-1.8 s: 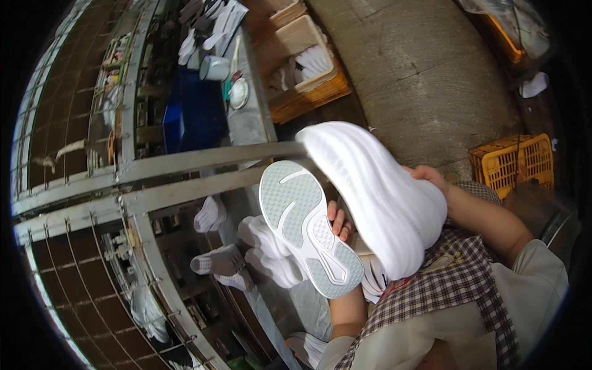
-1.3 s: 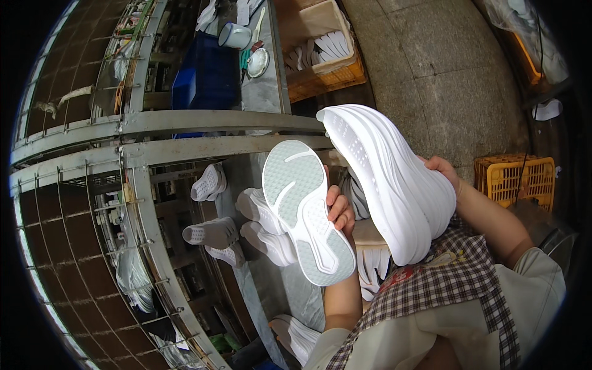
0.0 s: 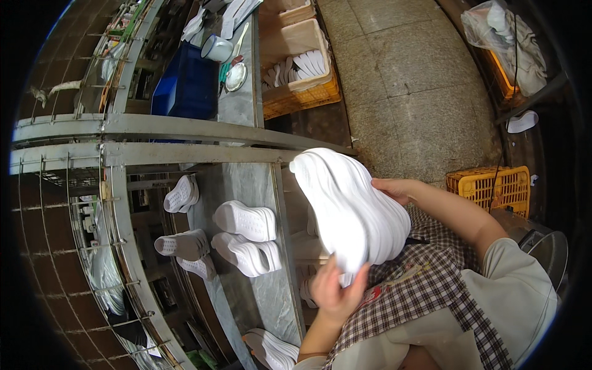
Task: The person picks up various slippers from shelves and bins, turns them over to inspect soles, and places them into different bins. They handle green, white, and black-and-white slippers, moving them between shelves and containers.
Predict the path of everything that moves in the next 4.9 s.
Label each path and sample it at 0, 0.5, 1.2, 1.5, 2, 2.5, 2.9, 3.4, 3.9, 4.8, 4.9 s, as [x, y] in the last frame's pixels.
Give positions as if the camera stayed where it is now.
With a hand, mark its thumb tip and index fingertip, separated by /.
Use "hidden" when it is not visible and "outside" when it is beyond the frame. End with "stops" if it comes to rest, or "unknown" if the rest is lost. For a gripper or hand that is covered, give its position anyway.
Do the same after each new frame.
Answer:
stack of white soles: [352, 211] [398, 246] [402, 262] [336, 243] [288, 207] [295, 208] [296, 206] [296, 206] hidden hidden hidden
stack of four white soles: [182, 244] [182, 244] [182, 244] [182, 244] [182, 244] [182, 244] [182, 244] [182, 244] [184, 245] [200, 253] [211, 247]
left hand: [366, 268]/[332, 261] [356, 243]/[363, 212] [355, 269]/[367, 251] [323, 274]/[320, 267] [286, 220]/[272, 223] [294, 216]/[284, 217] [291, 211]/[279, 213] [373, 257]/[373, 235] [194, 261]/[199, 261] [214, 298]/[225, 281] [234, 303]/[245, 284]
right hand: [368, 182]/[356, 189] [395, 218]/[393, 229] [394, 239]/[399, 239] [373, 188]/[383, 183] [347, 203]/[345, 199] [350, 200]/[349, 199] [349, 205]/[350, 201] [373, 223]/[374, 220] [416, 215]/[418, 210] [270, 217]/[266, 200] [253, 219]/[266, 210]

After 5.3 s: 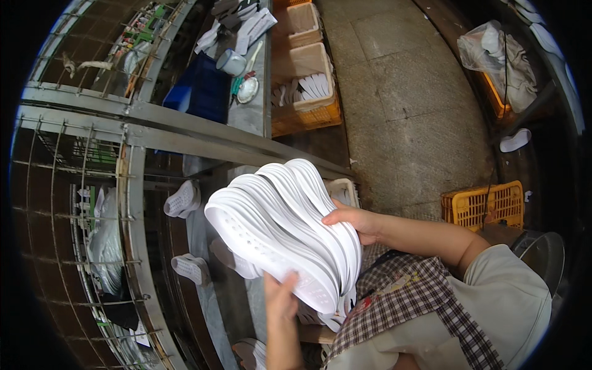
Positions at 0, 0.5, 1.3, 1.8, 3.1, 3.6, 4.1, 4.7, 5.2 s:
stack of four white soles: [287, 231] [328, 220] [322, 211] [335, 218] [300, 187] [329, 219] [318, 231] [321, 236] [333, 235]
left hand: [295, 272]/[280, 252] [298, 211]/[318, 214] [291, 212]/[306, 206] [310, 204]/[330, 205] [288, 210]/[292, 196] [299, 202]/[309, 185] [297, 213]/[309, 192] [282, 213]/[292, 192] [288, 240]/[298, 217]
right hand: [320, 219]/[311, 204] [357, 195]/[341, 212] [351, 186]/[345, 185] [364, 187]/[348, 212] [354, 206]/[347, 165] [373, 191]/[367, 183] [375, 208]/[343, 191] [377, 214]/[347, 199] [379, 214]/[351, 203]

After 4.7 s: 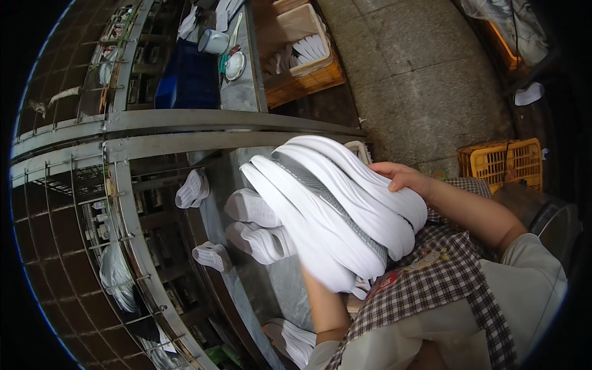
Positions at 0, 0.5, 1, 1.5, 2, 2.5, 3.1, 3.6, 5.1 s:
white sole with grey tread: [260, 243] [260, 243] [257, 243] [317, 224] hidden hidden hidden hidden hidden
stack of four white soles: [335, 211] [345, 209] [363, 203] [377, 193] [373, 202] [362, 196] [344, 205] [353, 206] hidden
left hand: [287, 195]/[297, 170] [298, 223]/[307, 195] [286, 245]/[253, 251] [363, 282]/[352, 278] [344, 192]/[363, 184] [328, 211]/[339, 202] [286, 206]/[270, 206] [298, 200]/[286, 198] [291, 208]/[276, 206]
right hand: [393, 187]/[358, 170] [395, 185]/[363, 173] [380, 190]/[363, 185] [394, 184]/[382, 166] [394, 194]/[391, 168] [391, 186]/[396, 159] [353, 221]/[355, 199] [352, 220]/[360, 203] [363, 197]/[367, 195]

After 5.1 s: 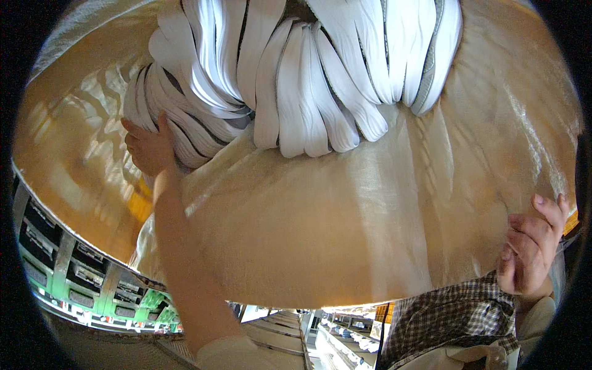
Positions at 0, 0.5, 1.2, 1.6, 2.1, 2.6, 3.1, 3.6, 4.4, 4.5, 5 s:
left hand: [159, 117]/[121, 123] [199, 116]/[156, 123] unknown
right hand: [503, 245]/[513, 238] [484, 270]/[492, 258] [532, 258]/[535, 241] [546, 232]/[550, 206] unknown

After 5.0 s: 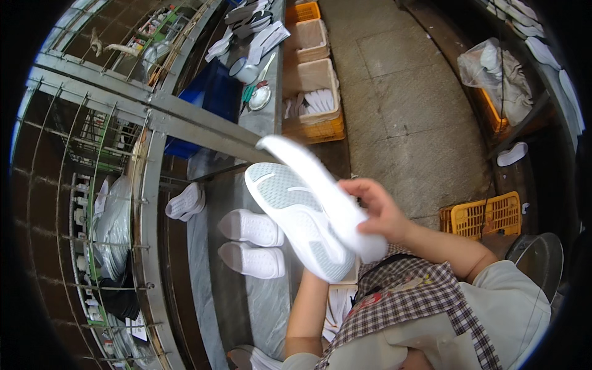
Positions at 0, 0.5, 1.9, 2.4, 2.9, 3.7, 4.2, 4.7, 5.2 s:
pair of white soles: [313, 211] [312, 216] [251, 263] stops
pair of white soles: [186, 202] [186, 202] [186, 205] [179, 208] [188, 224] [329, 206] [360, 206] [340, 197] [336, 202]
left hand: [312, 212]/[329, 203] [306, 224]/[320, 209] [189, 202]/[195, 202] [194, 217]/[188, 218] [194, 250]/[202, 242] [322, 199]/[318, 189] [347, 204]/[352, 202] [336, 203]/[318, 186] [327, 197]/[341, 186]
right hand: [360, 223]/[346, 185] [363, 213]/[337, 190] [352, 230]/[353, 226] [349, 231]/[350, 228] [327, 213]/[324, 201] [353, 195]/[342, 173] [380, 184]/[359, 196] [364, 200]/[354, 178] [372, 199]/[358, 185]

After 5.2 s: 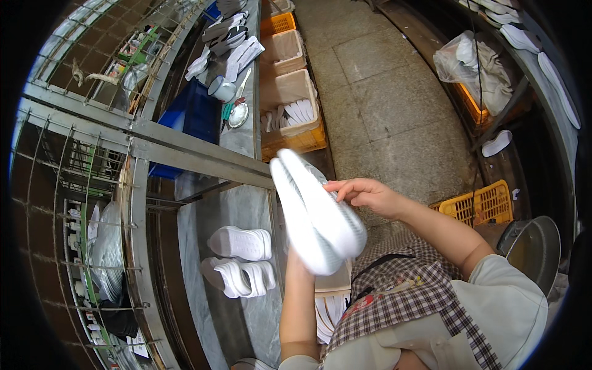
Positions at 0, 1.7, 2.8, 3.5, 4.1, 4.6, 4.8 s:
pair of white soles: [316, 213] [234, 244] hidden hidden hidden hidden hidden
left hand: [307, 208]/[320, 197] [241, 273]/[226, 254] [328, 83]/[321, 79] [334, 49]/[328, 51] [289, 25]/[279, 26] [268, 16]/[261, 18] [268, 17]/[261, 20]
right hand: [350, 207]/[336, 194] [241, 237]/[241, 236] [345, 80]/[343, 83] [325, 26]/[324, 29] [280, 10]/[276, 11] [246, 18]/[238, 16] [242, 7]/[241, 7]

